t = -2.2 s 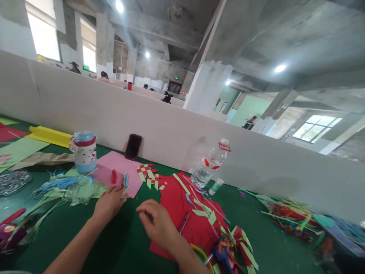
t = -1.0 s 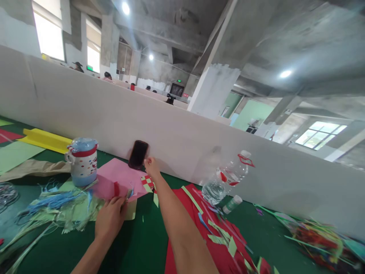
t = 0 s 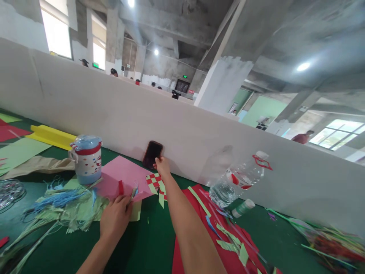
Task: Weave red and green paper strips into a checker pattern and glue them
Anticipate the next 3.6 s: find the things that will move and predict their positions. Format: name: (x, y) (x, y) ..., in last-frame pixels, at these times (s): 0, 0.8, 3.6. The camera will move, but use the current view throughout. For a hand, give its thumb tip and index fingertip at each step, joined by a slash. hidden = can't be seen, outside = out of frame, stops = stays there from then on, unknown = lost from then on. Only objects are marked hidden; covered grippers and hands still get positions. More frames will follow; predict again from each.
light green paper sheet: (96, 207) (96, 207) (77, 231)
bunch of red, blue and green tassels: (125, 191) (125, 193) (122, 202)
left hand: (129, 201)/(131, 200) (132, 200)/(128, 190) (125, 202)/(124, 193)
right hand: (152, 157)/(154, 157) (129, 225)/(127, 217) (132, 248)/(127, 251)

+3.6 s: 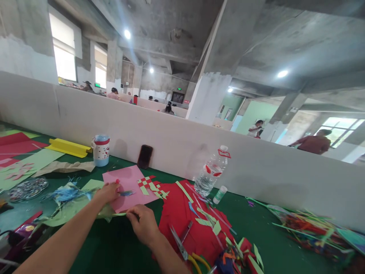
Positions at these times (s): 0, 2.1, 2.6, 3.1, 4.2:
light green paper sheet: (88, 205) (135, 273) stops
bunch of red, blue and green tassels: (120, 191) (109, 195) stops
yellow-handled scissors: (187, 256) (187, 256) (192, 257) (200, 246) (200, 243)
right hand: (127, 215)/(123, 217) outside outside/(203, 270) (215, 263)/(212, 248) (185, 191)/(185, 191)

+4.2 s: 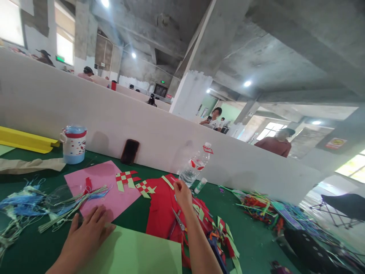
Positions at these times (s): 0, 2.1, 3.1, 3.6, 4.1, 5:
red and green woven paper piece: (126, 180) (126, 178) (116, 179) (115, 180) stops
red and green woven paper piece: (145, 188) (145, 188) (142, 188) (134, 185) (127, 187) (126, 184)
left hand: (107, 226)/(109, 214) (136, 185)/(134, 179) (118, 173)/(115, 172) unknown

